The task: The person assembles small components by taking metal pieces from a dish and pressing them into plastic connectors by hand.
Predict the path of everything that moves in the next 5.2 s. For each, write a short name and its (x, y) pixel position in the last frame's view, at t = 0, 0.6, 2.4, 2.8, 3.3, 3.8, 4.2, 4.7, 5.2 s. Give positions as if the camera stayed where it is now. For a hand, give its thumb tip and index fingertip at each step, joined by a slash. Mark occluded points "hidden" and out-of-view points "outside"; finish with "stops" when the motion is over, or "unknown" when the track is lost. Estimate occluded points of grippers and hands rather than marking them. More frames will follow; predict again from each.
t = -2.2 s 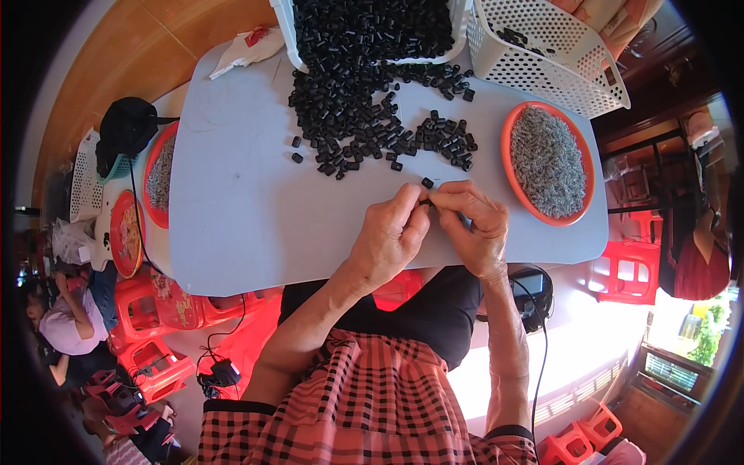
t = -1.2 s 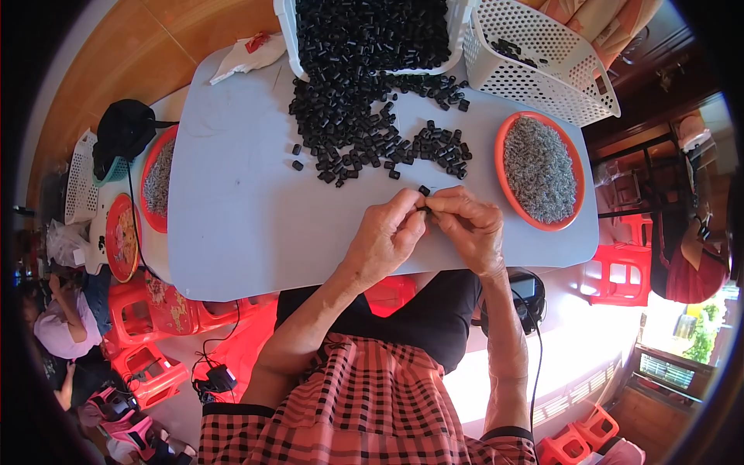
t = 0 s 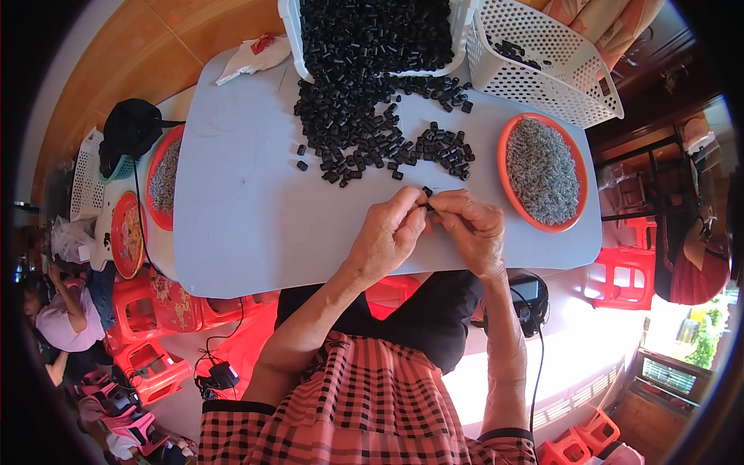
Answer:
left hand: (422, 210)/(421, 207) (423, 210)/(427, 201) (428, 205)/(437, 206) (427, 204)/(442, 208) (432, 203)/(438, 224) (429, 204)/(439, 220) (431, 202)/(441, 220) (433, 204)/(445, 217) (433, 204)/(438, 227)
right hand: (442, 216)/(436, 207) (440, 214)/(438, 202) (440, 221)/(438, 202) (428, 225)/(436, 189) (429, 230)/(436, 194) (430, 225)/(440, 194) stops

